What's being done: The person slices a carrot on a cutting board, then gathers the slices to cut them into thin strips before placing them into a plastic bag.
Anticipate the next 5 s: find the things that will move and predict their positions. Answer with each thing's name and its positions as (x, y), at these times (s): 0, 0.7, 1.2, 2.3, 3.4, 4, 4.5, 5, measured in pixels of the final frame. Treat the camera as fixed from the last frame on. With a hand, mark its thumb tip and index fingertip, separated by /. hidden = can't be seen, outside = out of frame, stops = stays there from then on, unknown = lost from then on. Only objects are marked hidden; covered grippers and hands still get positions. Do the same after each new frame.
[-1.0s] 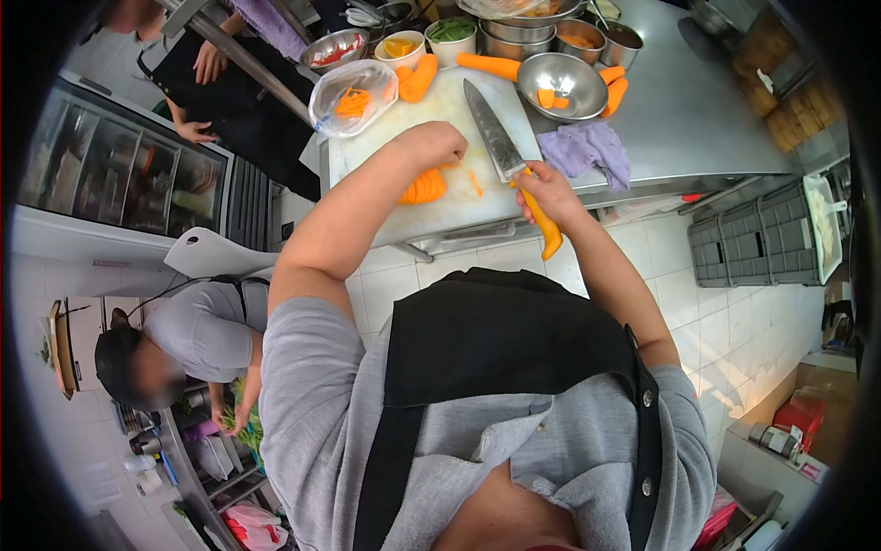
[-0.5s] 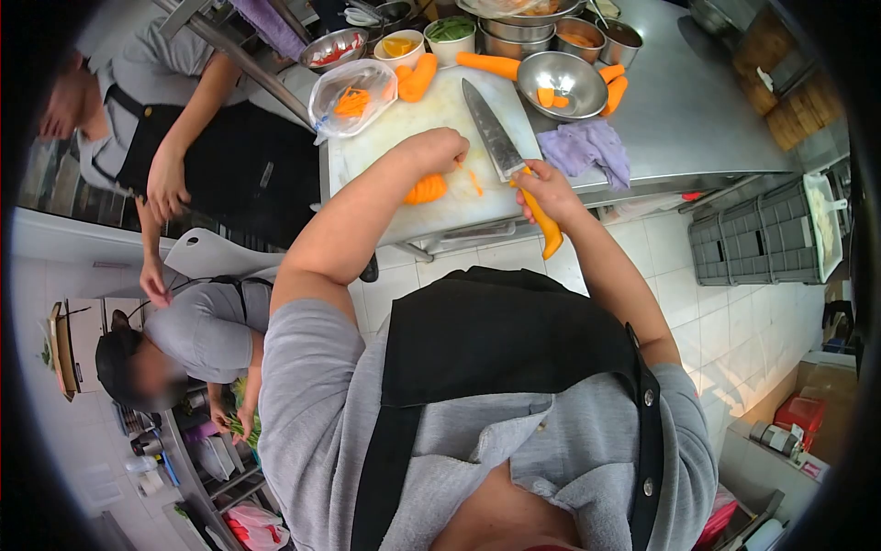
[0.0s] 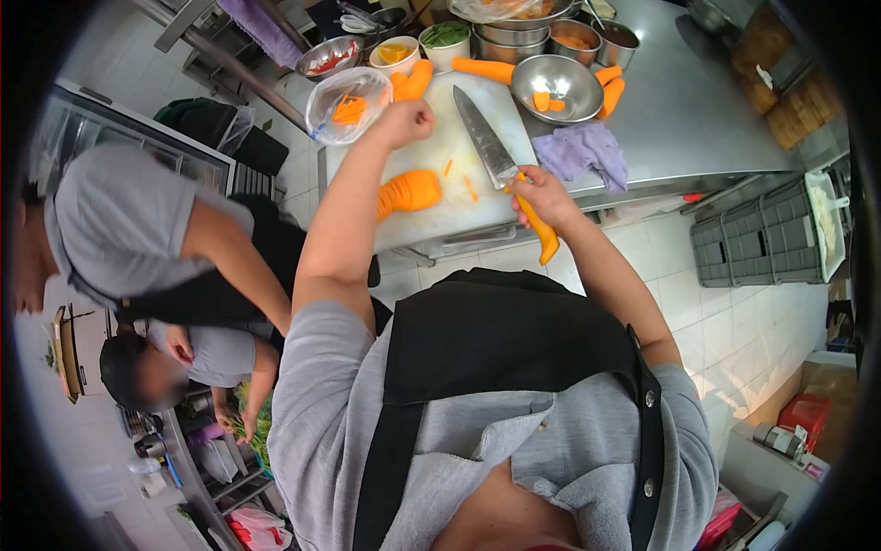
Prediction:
chef's knife with yellow handle: (501, 168) (500, 168) (500, 169) (501, 165) (502, 165) (502, 167) (443, 176) (428, 184)
thin carrot strips: (469, 189) (469, 189) (471, 192) (418, 130) hidden hidden hidden hidden
left hand: (425, 127)/(426, 122) (439, 157)/(433, 153) (463, 187)/(468, 179) (412, 140)/(412, 133) (489, 203)/(485, 201) (388, 138)/(385, 128) (412, 193)/(415, 185) (416, 191)/(418, 184)
right hand: (507, 183)/(509, 175) (509, 181)/(509, 173) (509, 183)/(510, 175) (507, 181)/(512, 175) (509, 180)/(513, 175) (506, 182)/(509, 180) (469, 227)/(479, 204) (451, 235)/(465, 227)

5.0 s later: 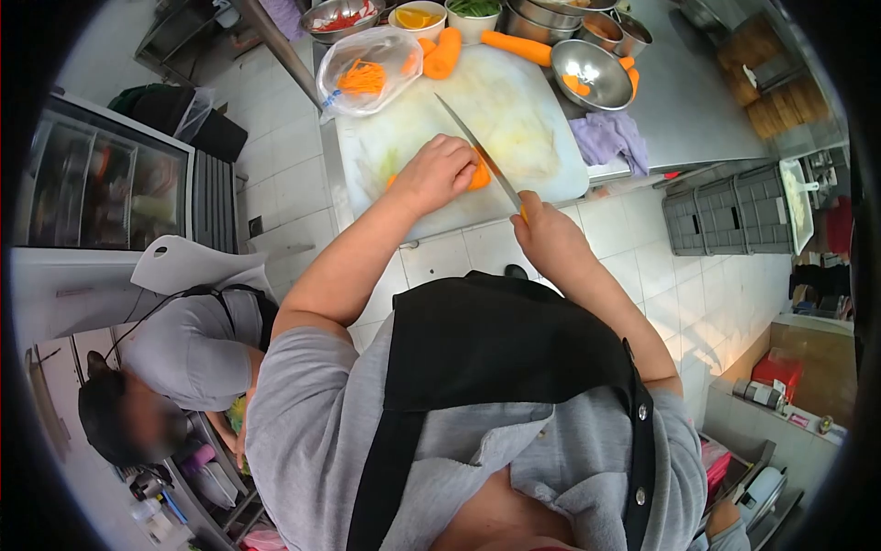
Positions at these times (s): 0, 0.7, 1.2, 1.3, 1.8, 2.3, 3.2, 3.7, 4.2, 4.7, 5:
chef's knife with yellow handle: (489, 163) (516, 148) (510, 136) (509, 133) (508, 136) (489, 146) (474, 147) (466, 140) (471, 148) (462, 136) (472, 147)
row of carrot slices: (468, 176) (477, 167) (493, 171) (493, 170) (489, 171) (469, 168) (475, 168) stops
left hand: (467, 170)/(471, 162) (481, 184)/(486, 148) (489, 186)/(492, 161) (490, 185)/(493, 165) (493, 182)/(493, 164) (459, 167)/(463, 154) (471, 167)/(470, 158) stops
right hand: (517, 219)/(531, 211) (533, 211)/(546, 195) (536, 186)/(542, 169) (536, 183)/(542, 168) (534, 186)/(539, 171) (517, 202)/(530, 195) (514, 203)/(527, 199) (501, 191)/(513, 187) (511, 202)/(523, 196) (503, 195)/(515, 190) (511, 205)/(524, 200)

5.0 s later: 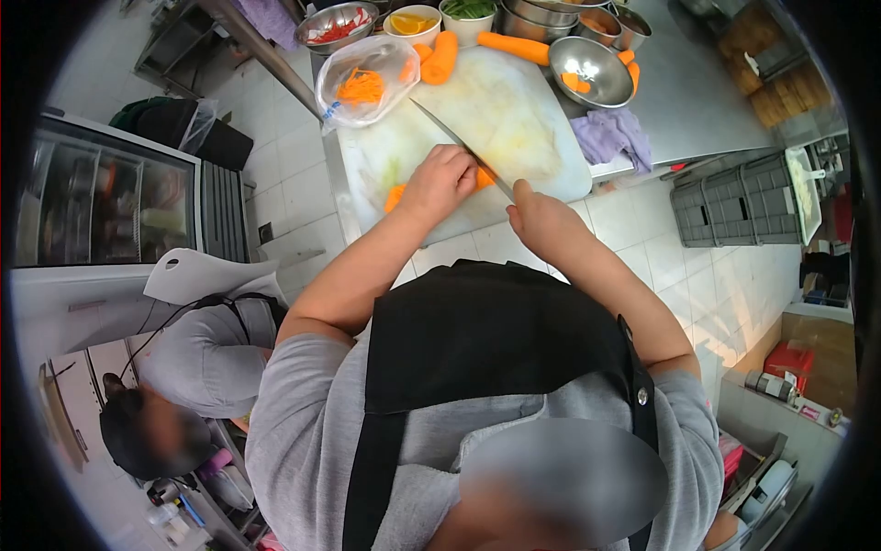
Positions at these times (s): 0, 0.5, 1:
chef's knife with yellow handle: (472, 154) (459, 141) (468, 152)
right hand: (513, 210)/(526, 205) (499, 191)/(510, 186) (509, 207)/(522, 201)

